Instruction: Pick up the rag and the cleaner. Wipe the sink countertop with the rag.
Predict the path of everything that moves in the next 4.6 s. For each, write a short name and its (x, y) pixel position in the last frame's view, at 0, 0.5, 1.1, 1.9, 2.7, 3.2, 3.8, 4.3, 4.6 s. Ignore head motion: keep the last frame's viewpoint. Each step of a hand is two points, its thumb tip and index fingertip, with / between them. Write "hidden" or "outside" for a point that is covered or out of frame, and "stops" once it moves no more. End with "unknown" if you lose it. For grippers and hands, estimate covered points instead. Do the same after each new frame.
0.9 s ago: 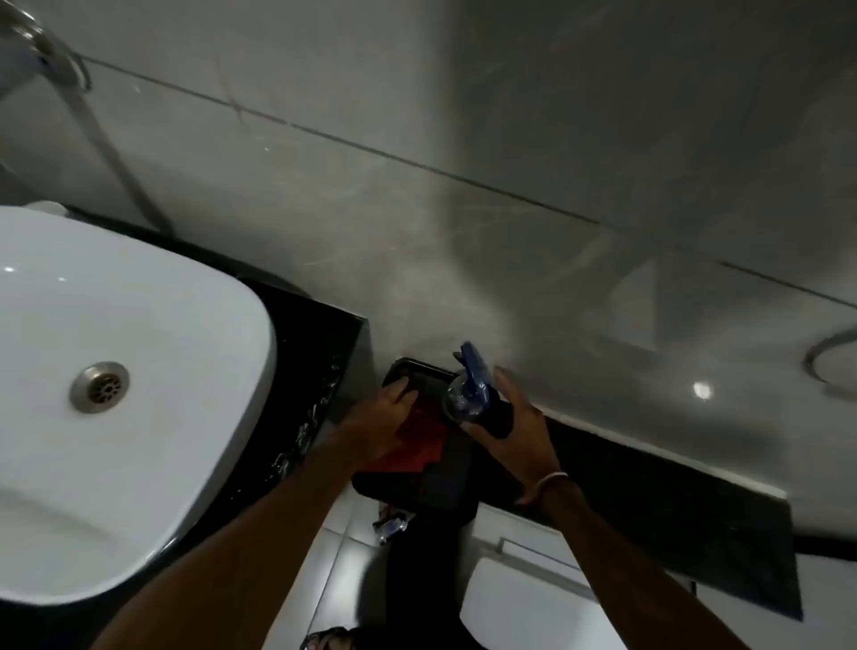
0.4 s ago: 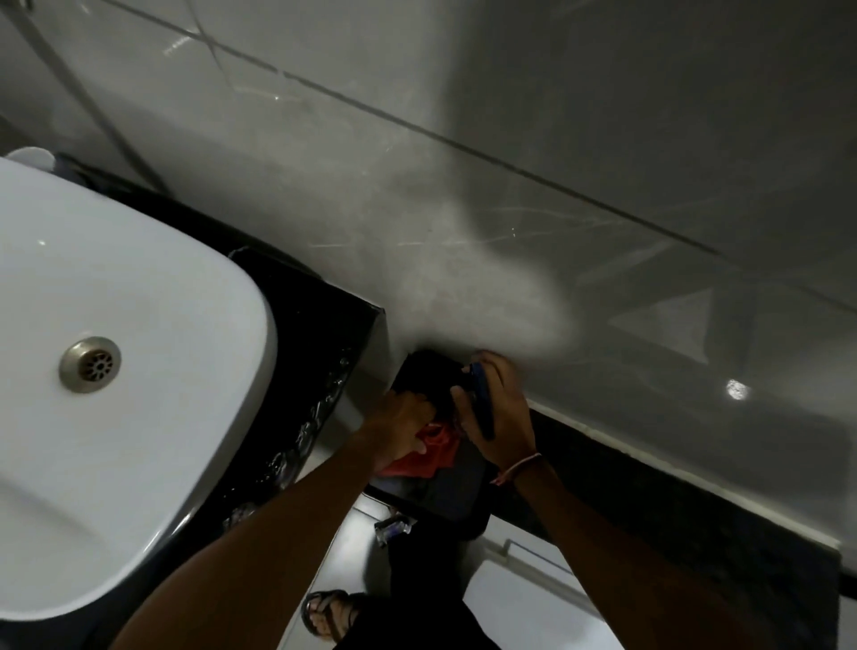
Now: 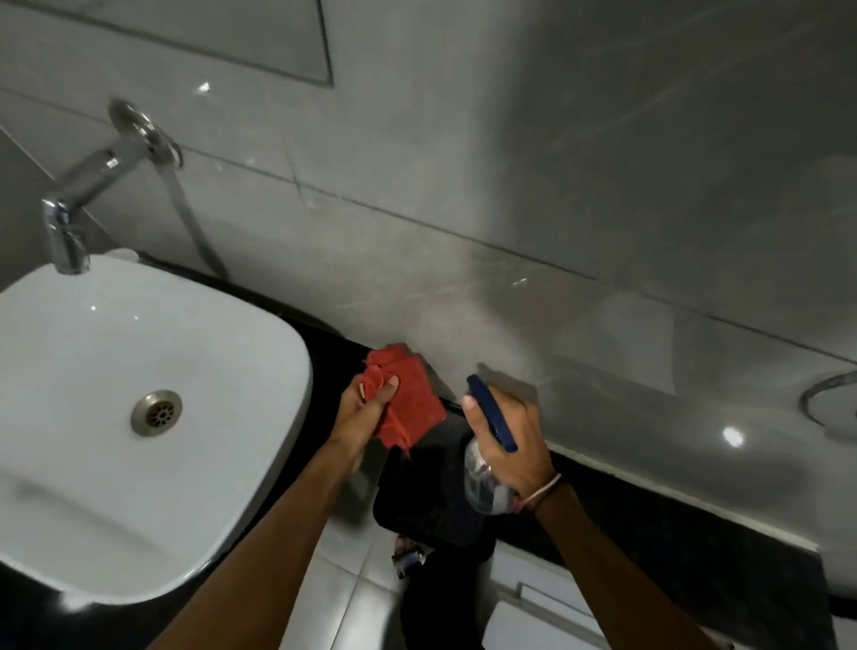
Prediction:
red rag: (404, 394) (405, 391) (400, 404) (417, 422) (366, 368) (319, 475) (353, 369) (244, 570) outside
clear spray bottle with blue trigger: (489, 458) (481, 490) (484, 434) hidden (489, 425) stops
left hand: (398, 383)/(396, 380) (396, 375)/(399, 365) (390, 393)/(388, 382) (407, 402)/(402, 396) (53, 517)/(53, 467) (49, 519)/(42, 465) (45, 524)/(42, 469) (47, 528)/(22, 472) outside
right hand: (469, 390)/(472, 407) (446, 420)/(464, 449) (480, 410)/(497, 408) (462, 372)/(406, 382) (333, 394)/(347, 352) (287, 498)/(299, 461) (331, 391)/(350, 352) (223, 600)/(245, 540) outside/(175, 609)

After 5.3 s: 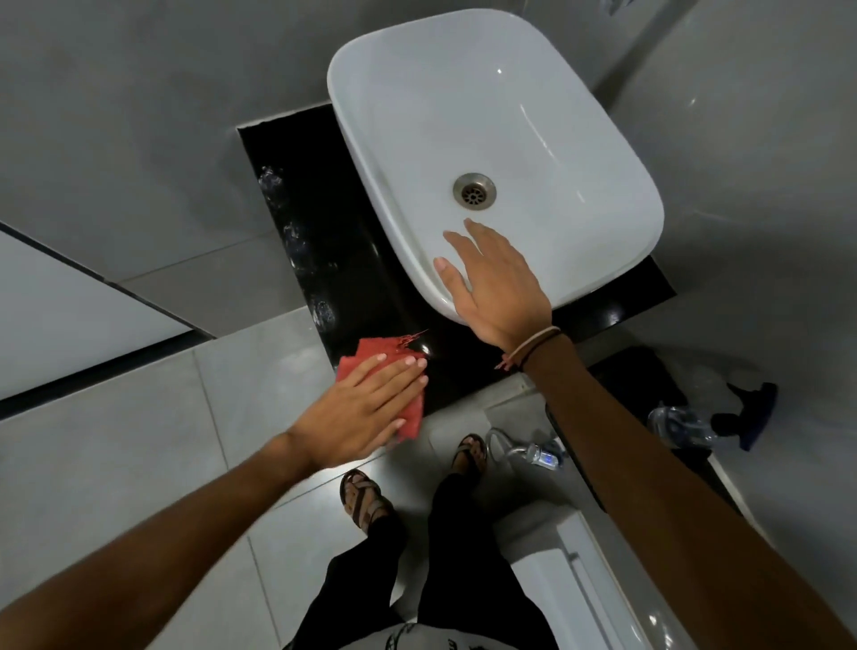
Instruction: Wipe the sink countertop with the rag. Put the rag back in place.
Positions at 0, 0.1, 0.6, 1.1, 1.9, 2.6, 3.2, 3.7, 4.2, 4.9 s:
red rag: (383, 379) (381, 379) (372, 375) (353, 321) (277, 130) (406, 329) (289, 191) (387, 381) (492, 351) (553, 354)
left hand: (400, 421)/(419, 375) (395, 418)/(418, 376) (415, 389)/(382, 348) (380, 348)/(361, 309) (304, 154)/(288, 121) (424, 375)/(425, 332) (303, 226)/(301, 189) (399, 434)/(405, 386) (465, 378)/(478, 338) (504, 383)/(529, 344)
right hand: (442, 262)/(452, 234) (443, 261)/(453, 232) (435, 266)/(454, 238) (433, 267)/(452, 241) (426, 276)/(454, 240) (425, 270)/(453, 233) (426, 268)/(451, 234) (437, 255)/(450, 226) (645, 312)/(627, 300) (554, 366)/(572, 366)

